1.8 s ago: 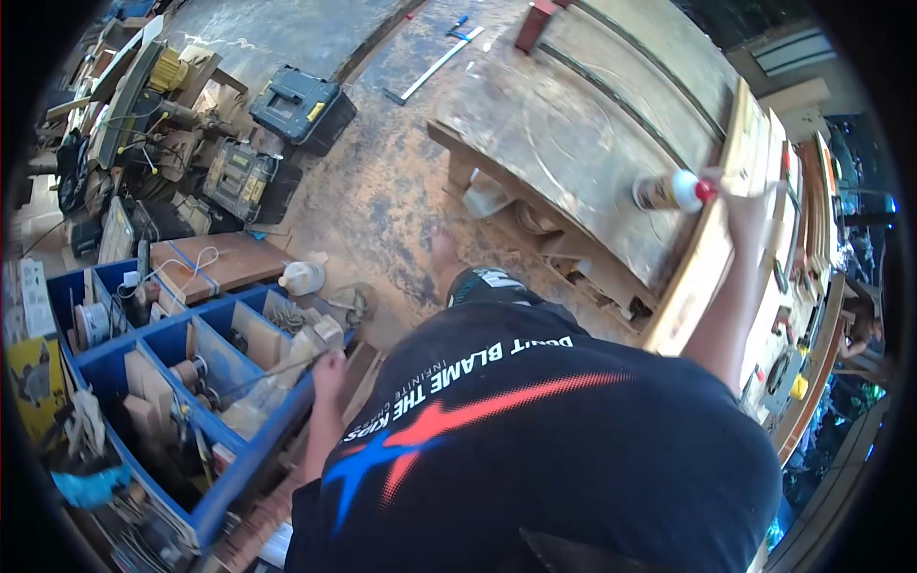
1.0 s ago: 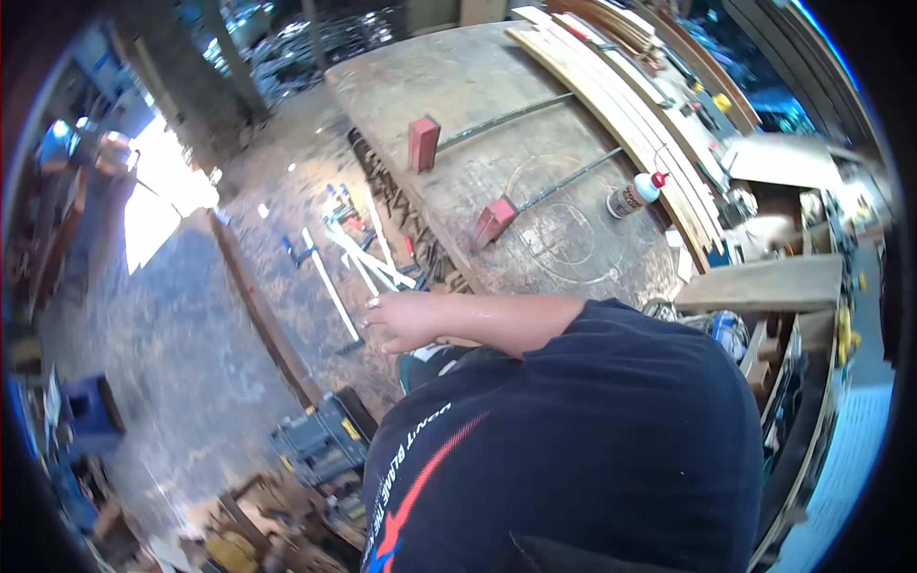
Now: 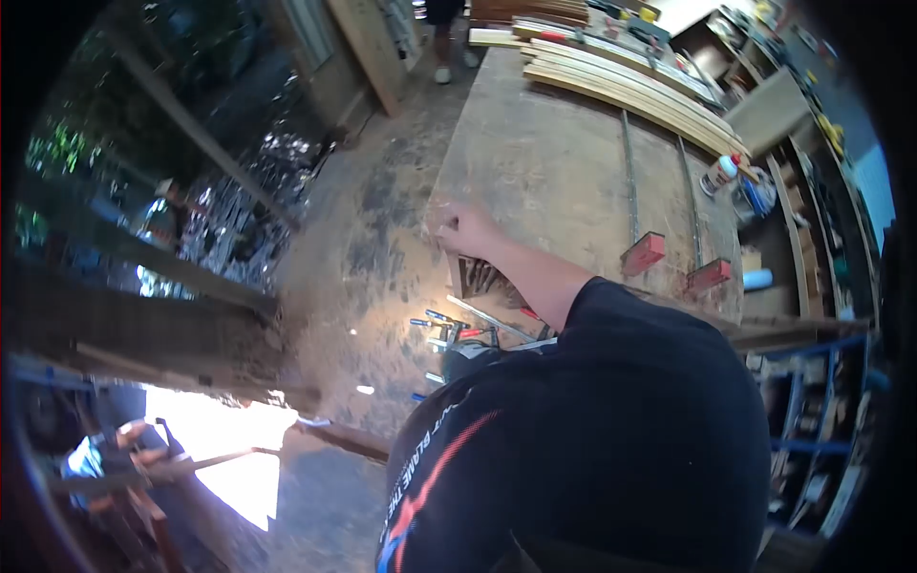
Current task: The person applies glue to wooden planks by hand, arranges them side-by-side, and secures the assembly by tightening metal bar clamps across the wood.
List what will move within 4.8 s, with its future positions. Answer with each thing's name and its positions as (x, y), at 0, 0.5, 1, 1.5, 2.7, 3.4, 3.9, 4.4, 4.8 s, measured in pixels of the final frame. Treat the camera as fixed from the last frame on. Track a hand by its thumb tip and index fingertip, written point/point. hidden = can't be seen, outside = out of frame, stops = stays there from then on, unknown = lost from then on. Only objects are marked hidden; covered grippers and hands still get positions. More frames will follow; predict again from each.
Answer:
stack of wide wooden boards topped with measuring tools: (533, 10) (533, 10) (533, 10) (533, 10) (513, 7) (528, 2) outside outside outside
left hand: (178, 454)/(178, 453) (259, 300)/(262, 306) (252, 176)/(252, 183) (396, 32)/(397, 39) outside outside outside outside outside
right hand: (442, 230)/(442, 207) (425, 186)/(435, 159) (391, 105)/(402, 95) (452, 21)/(461, 26) (526, 14)/(534, 17) (526, 4)/(537, 14) (549, 8)/(562, 18) (545, 5)/(559, 12) outside/(570, 10)

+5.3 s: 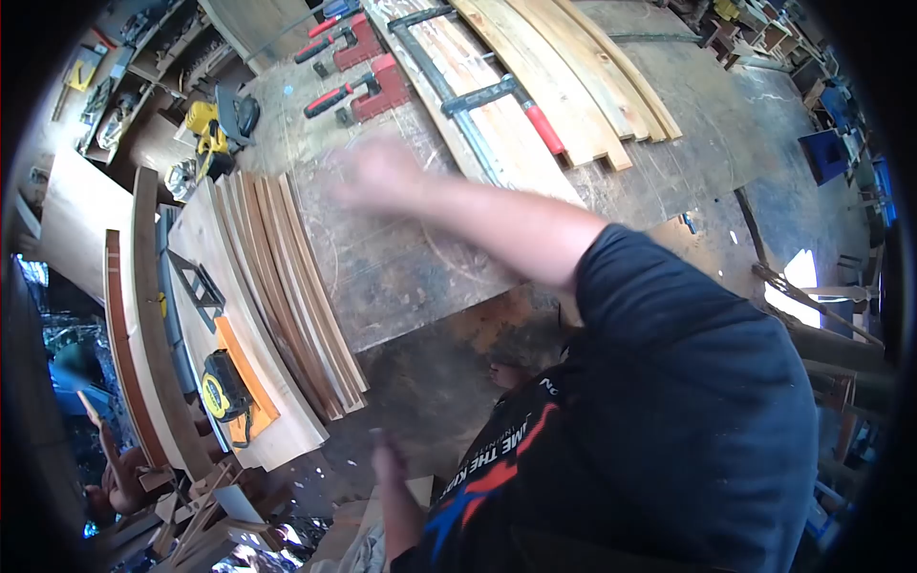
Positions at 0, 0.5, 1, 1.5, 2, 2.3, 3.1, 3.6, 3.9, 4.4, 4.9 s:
metal F-clamp with red handle: (441, 89) (436, 79) (586, 62) (615, 101) (480, 155) (486, 207) (471, 207) (443, 219) (461, 207) (595, 107) (575, 147)
left hand: (373, 431)/(389, 436) (532, 288)/(520, 278) (508, 175)/(468, 172) (434, 141)/(451, 166) (454, 231)/(410, 211) (438, 253)/(398, 254) (397, 257)/(361, 258) (397, 261)/(371, 258) (427, 250)/(393, 250) (568, 199)/(534, 196) (349, 137)/(392, 141)
right hand: (338, 188)/(338, 147) (437, 74)/(441, 47) (563, 19)/(560, 8) (609, 48)/(612, 27) (492, 137)/(504, 122) (586, 211)/(586, 190) (577, 166)/(585, 135) (580, 168)/(590, 138) (581, 157)/(596, 139) (634, 64)/(618, 28) (586, 145)/(585, 112)

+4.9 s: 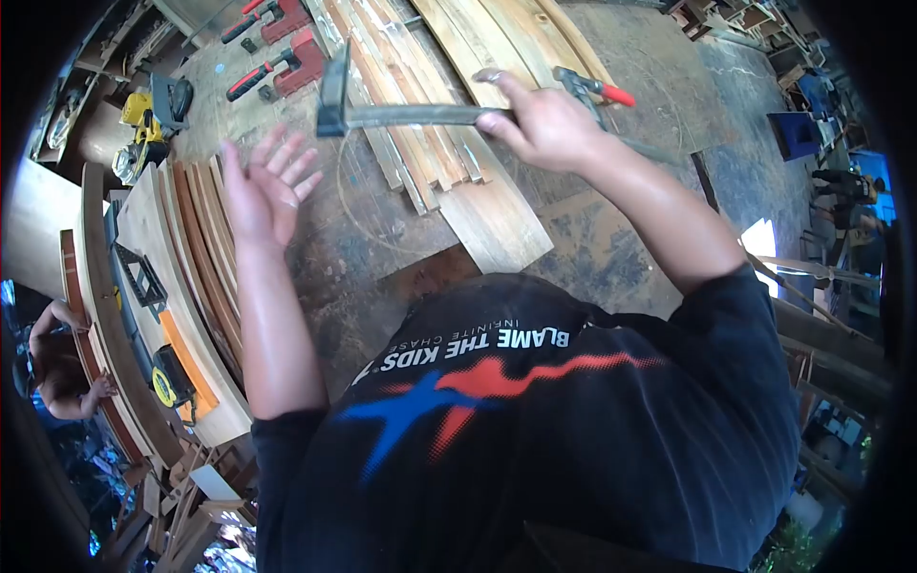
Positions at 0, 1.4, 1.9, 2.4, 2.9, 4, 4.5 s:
metal F-clamp with red handle: (480, 117) (492, 118) (507, 120) (502, 124) (490, 136) (486, 117) (494, 117)
left hand: (245, 135)/(293, 128) (347, 159)/(348, 169) (339, 150)/(351, 165) (344, 156)/(359, 167) (348, 158)/(364, 169) (306, 155)/(323, 166) (280, 159)/(296, 163)
right hand: (483, 118)/(491, 80) (521, 88)/(538, 82) (553, 131)/(552, 112) (549, 122)/(539, 104) (546, 132)/(540, 114) (536, 114)/(548, 102) (570, 104)/(580, 83)

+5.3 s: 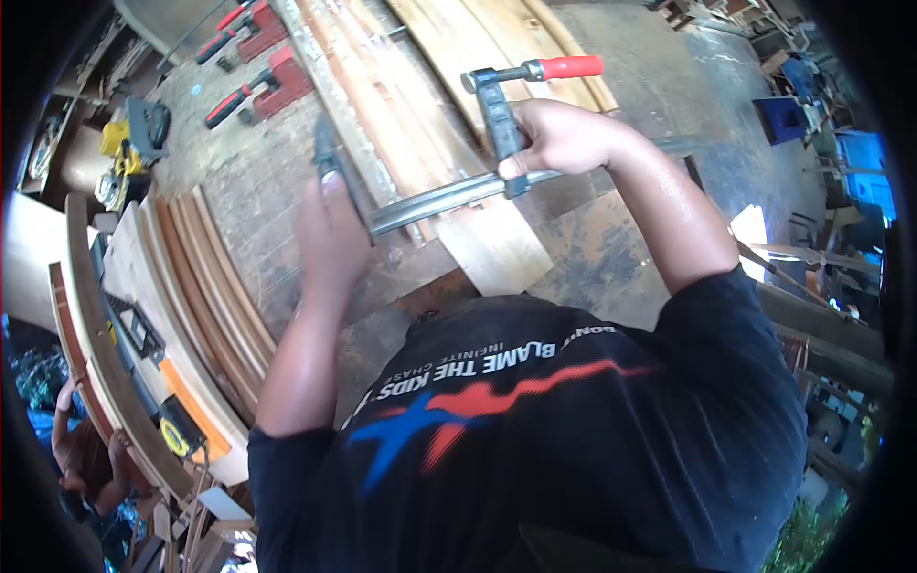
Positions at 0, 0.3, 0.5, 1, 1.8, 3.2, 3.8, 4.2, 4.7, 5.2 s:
metal F-clamp with red handle: (502, 182) (487, 160) (484, 162) (480, 162) (473, 178) (477, 168) stops
left hand: (329, 172)/(336, 181) (345, 168)/(343, 176) (347, 176)/(348, 185) (353, 175)/(365, 190) (339, 186)/(350, 201) stops
right hand: (502, 169)/(511, 142) (474, 150)/(488, 140) (465, 154)/(479, 148) (466, 142)/(486, 147) (454, 164)/(464, 154) (508, 99)/(501, 87) (491, 107)/(490, 93) (502, 173)/(488, 155) (496, 182)/(490, 162) (484, 102)/(479, 90)

